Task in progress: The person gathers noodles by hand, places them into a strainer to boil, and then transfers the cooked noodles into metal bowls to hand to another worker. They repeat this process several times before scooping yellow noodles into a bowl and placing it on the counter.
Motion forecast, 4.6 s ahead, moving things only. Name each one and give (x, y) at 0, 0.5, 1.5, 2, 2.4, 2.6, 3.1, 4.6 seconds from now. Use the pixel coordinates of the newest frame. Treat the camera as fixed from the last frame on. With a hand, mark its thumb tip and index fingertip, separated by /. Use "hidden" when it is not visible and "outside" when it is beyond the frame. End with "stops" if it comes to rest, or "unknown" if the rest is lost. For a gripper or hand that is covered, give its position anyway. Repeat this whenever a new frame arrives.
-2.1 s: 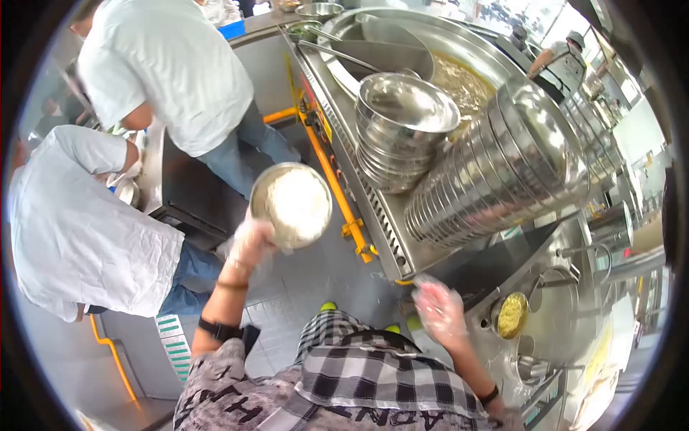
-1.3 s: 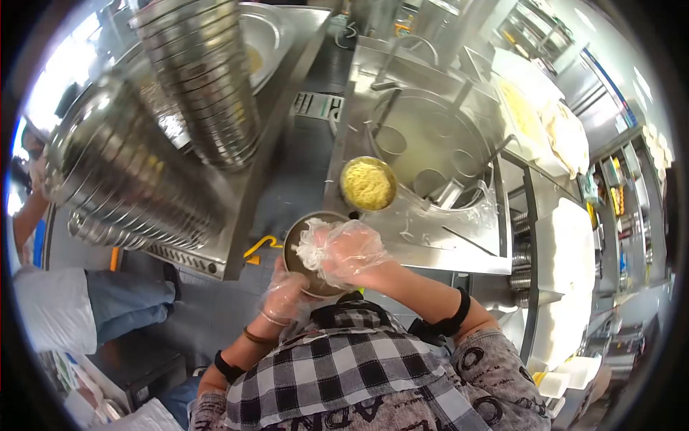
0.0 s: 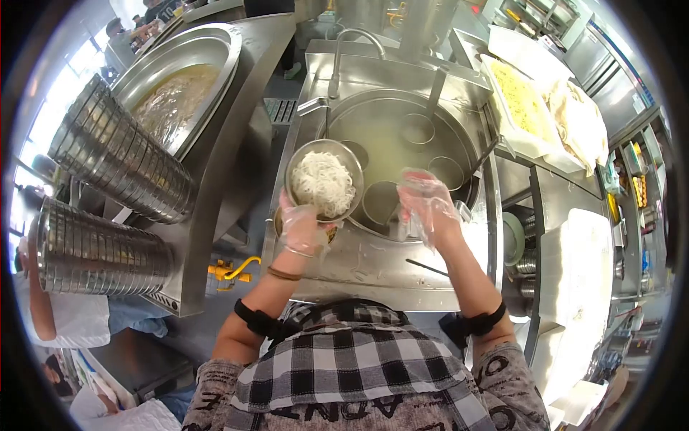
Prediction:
metal bowl: (324, 181) (377, 154) (283, 277) (326, 256) (351, 249) (331, 242) (183, 356) (119, 405)
long-handled noodle strainer: (382, 203) (376, 200) (408, 210) (409, 159) (388, 144) (405, 128) (381, 210) hidden
portion of white noodles: (323, 182) (351, 195) (403, 219) (379, 233) (359, 244) (341, 237) (200, 343) hidden
left hand: (325, 207)/(309, 184) (342, 178)/(352, 141) (270, 290)/(271, 267) (320, 257)/(314, 243) (335, 258)/(336, 230) (316, 261)/(315, 232) (202, 370)/(193, 348) (188, 371)/(190, 369)
right hand: (402, 191)/(400, 181) (400, 182)/(402, 180) (387, 285)/(380, 273) (394, 308)/(396, 293) (418, 267)/(418, 257) (405, 282)/(395, 279) (390, 236)/(383, 237) (273, 314)/(276, 320)

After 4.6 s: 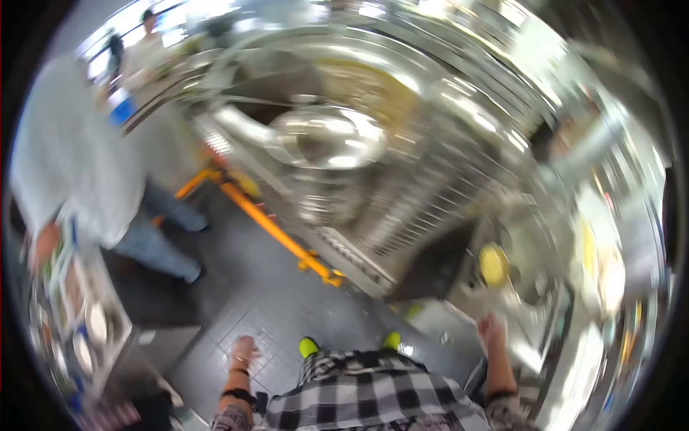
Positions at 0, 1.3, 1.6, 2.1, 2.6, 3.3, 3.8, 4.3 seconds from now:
metal bowl: (326, 137) (326, 137) (326, 137) (326, 137) (176, 123) (403, 283) (445, 256) (389, 291)
long-handled noodle strainer: hidden (534, 220) (535, 216) (515, 221) (511, 219) (494, 200) (509, 176) (505, 247)
portion of white noodles: hidden (558, 226) (550, 216) hidden hidden (511, 218) (480, 269) (422, 296)
left hand: (252, 342)/(251, 340) (554, 254)/(556, 261) (531, 266)/(530, 268) (218, 164)/(196, 168) (170, 194)/(171, 180) (417, 298)/(416, 286) (467, 274)/(456, 247) (400, 315)/(387, 283)
right hand: (492, 311)/(488, 317) (556, 282)/(562, 271) (534, 278)/(533, 274) (518, 267)/(509, 258) (517, 274)/(508, 263) (482, 307)/(483, 295) (506, 288)/(506, 282) (495, 228)/(490, 229)

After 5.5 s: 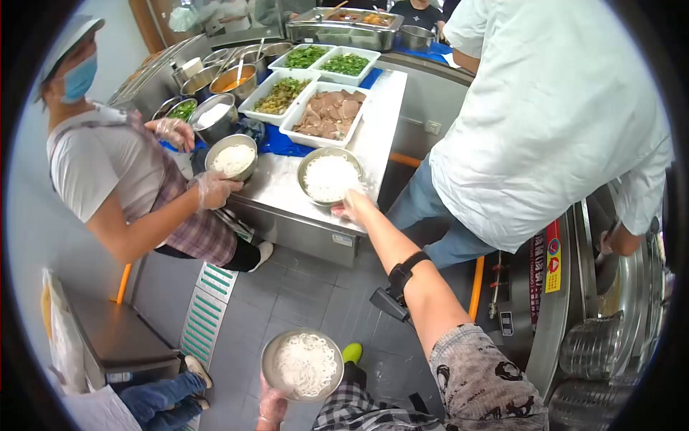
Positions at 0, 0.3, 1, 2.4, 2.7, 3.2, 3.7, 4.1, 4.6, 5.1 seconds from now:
metal bowl: (331, 177) (423, 293) hidden hidden hidden hidden hidden hidden hidden hidden
metal bowl: (303, 364) (303, 359) outside hidden hidden hidden hidden hidden hidden hidden
portion of white noodles: (331, 178) (404, 290) hidden hidden hidden hidden hidden hidden hidden hidden
portion of white noodles: (304, 364) (305, 358) outside hidden hidden hidden hidden hidden hidden hidden
left hand: (289, 391)/(278, 362) (269, 381)/(275, 352) outside unknown
right hand: (340, 185)/(335, 193) (421, 318)/(416, 317) unknown

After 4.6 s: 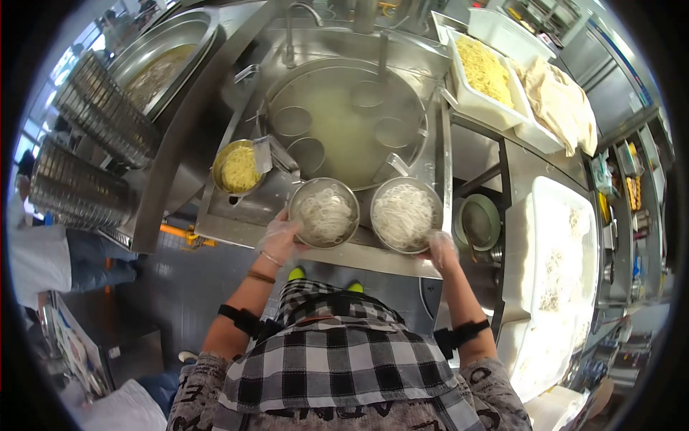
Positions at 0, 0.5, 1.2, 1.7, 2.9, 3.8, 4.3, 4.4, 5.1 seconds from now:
metal bowl: (406, 215) (315, 222) (132, 323) (87, 348) hidden hidden hidden hidden hidden
metal bowl: (324, 212) hidden hidden hidden (395, 214) stops
metal bowl: hidden hidden (59, 208) (59, 208) (177, 291) (239, 244) (305, 234) (305, 234) (326, 212)
long-handled noodle strainer: (393, 133) (393, 133) (393, 133) (393, 133) (393, 133) (391, 133) (388, 139) (387, 141) (410, 128)
portion of white noodles: (404, 215) (318, 221) (135, 319) (88, 347) hidden hidden hidden hidden hidden
portion of white noodles: (324, 215) hidden hidden hidden (392, 214) stops
left hand: (302, 229)/(301, 207) (324, 231)/(333, 217) (145, 345)/(141, 335) (96, 349)/(94, 350) (162, 315)/(158, 307) (208, 265)/(214, 261) (273, 267)/(272, 263) (270, 265)/(271, 261) (288, 230)/(297, 222)
right hand: (426, 238)/(420, 238) (379, 232)/(375, 243) (170, 303)/(175, 292) (86, 283)/(83, 272) (169, 303)/(168, 293) (431, 87)/(433, 80) (441, 162)/(445, 170) (437, 165)/(441, 171) (449, 176)/(454, 176)

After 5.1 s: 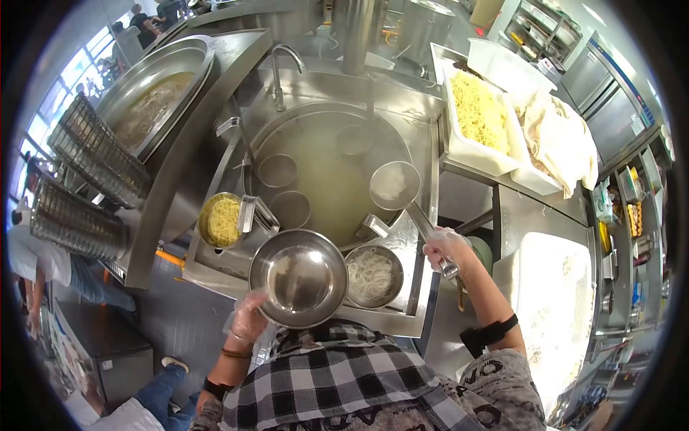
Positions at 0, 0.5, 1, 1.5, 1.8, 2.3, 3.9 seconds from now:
metal bowl: (298, 278) (304, 247) (350, 202) (357, 218) (334, 229) (282, 299) (193, 316)
long-handled noodle strainer: (394, 184) (395, 179) (386, 109) (375, 97) (378, 143) (377, 175) (377, 175)
left hand: (259, 297)/(268, 290) (271, 263)/(274, 255) (331, 214)/(317, 202) (327, 241)/(325, 218) (305, 257)/(302, 231) (264, 332)/(258, 308) (183, 351)/(178, 332)
right hand: (427, 244)/(433, 243) (425, 250)/(430, 252) (418, 234)/(419, 226) (428, 229)/(430, 208) (451, 212)/(446, 201) (421, 149)/(419, 145) (375, 319)/(380, 313)

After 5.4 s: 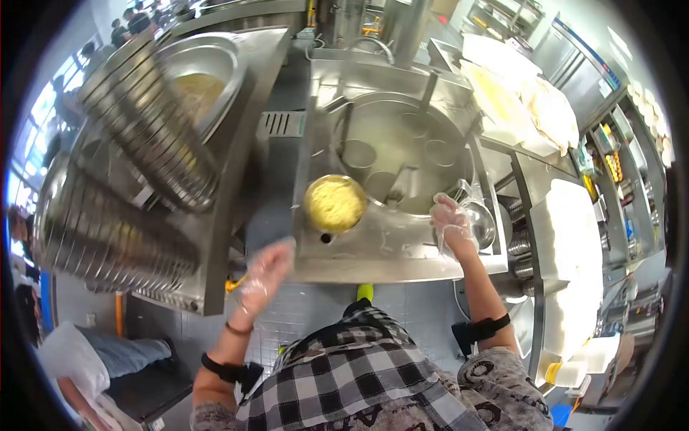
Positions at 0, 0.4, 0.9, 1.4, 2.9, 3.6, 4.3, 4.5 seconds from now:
metal bowl: (476, 226) (476, 226) (476, 226) (476, 226) (476, 226) (439, 244) (445, 223) (443, 220)
long-handled noodle strainer: (358, 154) (358, 154) (361, 137) (360, 146) (374, 150) stops
long-handled noodle strainer: hidden (436, 184) (433, 157) (446, 164) (442, 188) (481, 150) (486, 174) (483, 176)
left hand: (287, 263)/(287, 250) (355, 102)/(351, 84) (351, 85)/(348, 83) (353, 103)/(348, 98) (462, 247)/(459, 247) (427, 263)/(424, 258) (445, 234)/(423, 228) (443, 230)/(420, 224)
right hand: (436, 214)/(439, 199) (451, 192)/(448, 183) (457, 155)/(457, 157) (483, 201)/(486, 201) (475, 230)/(465, 231) (513, 211)/(500, 208) (514, 229)/(503, 233) (511, 232)/(504, 237)

